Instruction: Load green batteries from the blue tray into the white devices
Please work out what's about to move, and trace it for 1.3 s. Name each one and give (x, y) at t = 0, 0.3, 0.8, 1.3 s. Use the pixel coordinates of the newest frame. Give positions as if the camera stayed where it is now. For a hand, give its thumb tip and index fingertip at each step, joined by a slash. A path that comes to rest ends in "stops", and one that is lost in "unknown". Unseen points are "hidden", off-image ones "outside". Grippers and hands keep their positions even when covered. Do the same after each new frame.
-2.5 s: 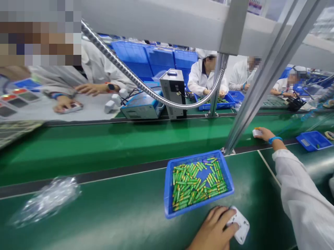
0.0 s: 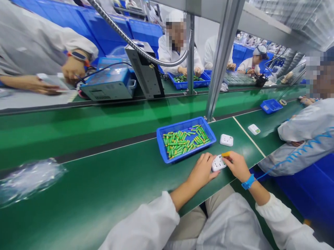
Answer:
right hand: (223, 157)/(222, 158) (224, 164)/(220, 161) (192, 144)/(189, 144) (192, 143)/(189, 145)

